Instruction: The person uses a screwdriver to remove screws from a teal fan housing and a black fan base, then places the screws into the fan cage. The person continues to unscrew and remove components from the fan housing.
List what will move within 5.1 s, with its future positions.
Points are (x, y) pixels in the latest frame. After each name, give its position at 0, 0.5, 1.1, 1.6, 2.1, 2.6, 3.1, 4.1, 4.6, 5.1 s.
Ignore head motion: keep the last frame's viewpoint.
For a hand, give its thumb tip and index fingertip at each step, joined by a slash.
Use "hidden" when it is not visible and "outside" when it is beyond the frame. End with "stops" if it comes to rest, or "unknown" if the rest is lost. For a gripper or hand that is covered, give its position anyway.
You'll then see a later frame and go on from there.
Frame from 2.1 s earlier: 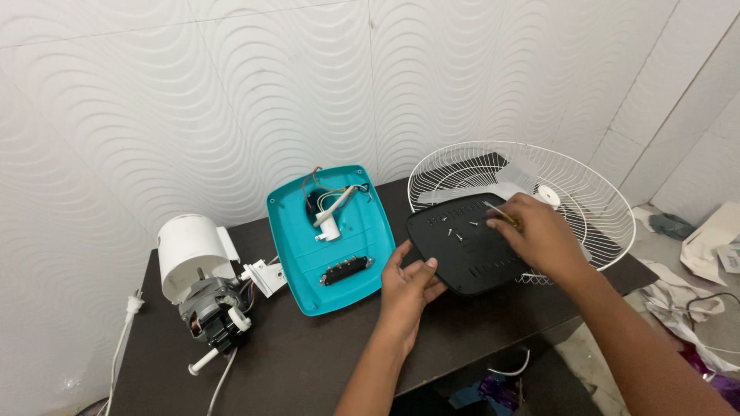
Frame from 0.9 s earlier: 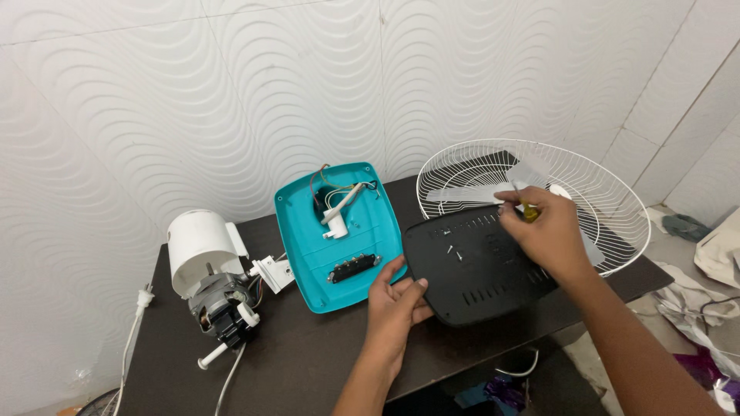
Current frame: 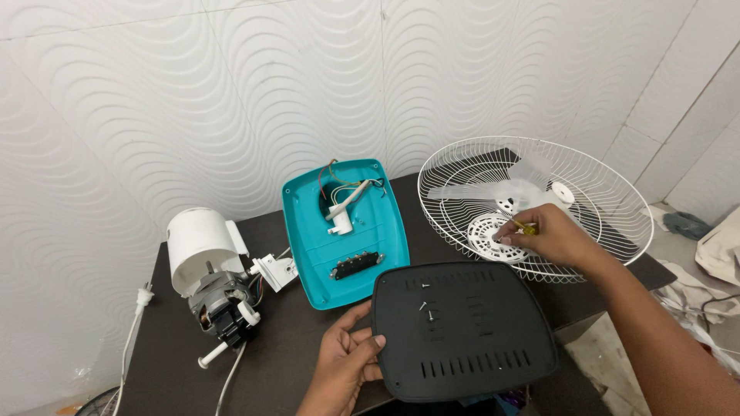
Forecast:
black plastic fan base plate: (464, 330) (462, 332) (462, 334) (462, 335) (462, 335) (462, 335) (461, 334) (466, 265) (435, 292) (419, 308)
yellow-handled screwdriver: (525, 228) (529, 218) (519, 224) (512, 220) (506, 221) (508, 221) (470, 282) (491, 223) (545, 209) (424, 310)
small silver screw: (430, 314) (430, 314) (430, 314) (430, 314) (430, 314) (430, 314) (430, 314) (461, 226) (465, 250) hidden
left hand: (380, 334)/(374, 303) (379, 337)/(372, 305) (380, 338)/(374, 305) (380, 342)/(372, 307) (380, 340)/(372, 307) (380, 341)/(371, 309) (381, 339)/(373, 309) (393, 274)/(386, 244) (369, 305)/(363, 273) (356, 319)/(352, 286)
right hand: (502, 243)/(506, 238) (512, 230)/(517, 222) (501, 233)/(511, 221) (498, 229)/(502, 222) (495, 229)/(503, 222) (506, 233)/(505, 223) (446, 301)/(438, 289) (465, 229)/(460, 226) (511, 207)/(506, 212) (422, 305)/(422, 298)

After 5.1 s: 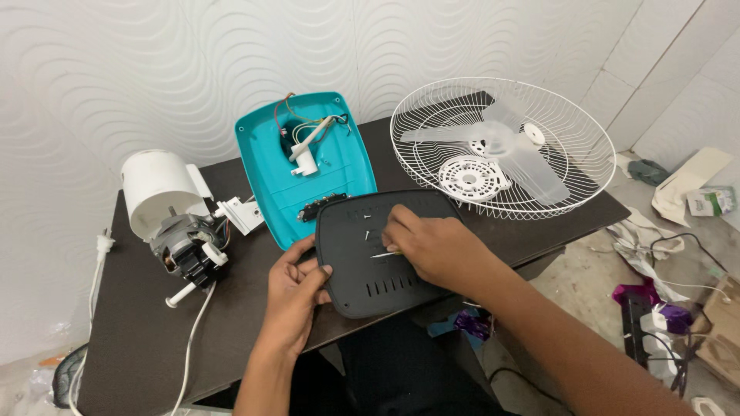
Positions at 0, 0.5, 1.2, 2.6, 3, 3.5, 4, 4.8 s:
yellow-handled screwdriver: (397, 253) (393, 252) (523, 149) (471, 172) (471, 173) (421, 223) (377, 241) (502, 163)
small silver screw: (367, 235) (367, 235) (367, 235) (367, 235) (367, 235) (367, 235) (426, 200) (481, 167)
right hand: (394, 248)/(394, 242) (387, 253)/(389, 243) (491, 164)/(489, 154) (455, 186)/(456, 180) (458, 186)/(456, 178) (403, 238)/(398, 227) (374, 246)/(377, 241) (484, 176)/(485, 172)

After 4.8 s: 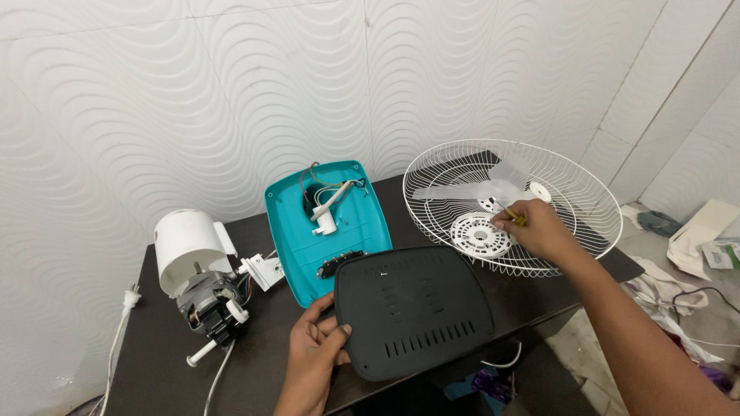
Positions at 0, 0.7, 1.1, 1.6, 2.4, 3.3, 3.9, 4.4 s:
yellow-handled screwdriver: (513, 215) (510, 219) (511, 217) (518, 213) (391, 275) (482, 231) (519, 219) (518, 220)
small silver screw: (384, 274) (384, 274) (384, 274) (384, 274) hidden (455, 228) hidden hidden
right hand: (496, 227)/(496, 223) (499, 234)/(498, 229) (494, 229)/(498, 224) (497, 224)/(500, 218) (385, 282)/(387, 274) (457, 229)/(452, 222) (504, 232)/(503, 224) (501, 237)/(503, 231)

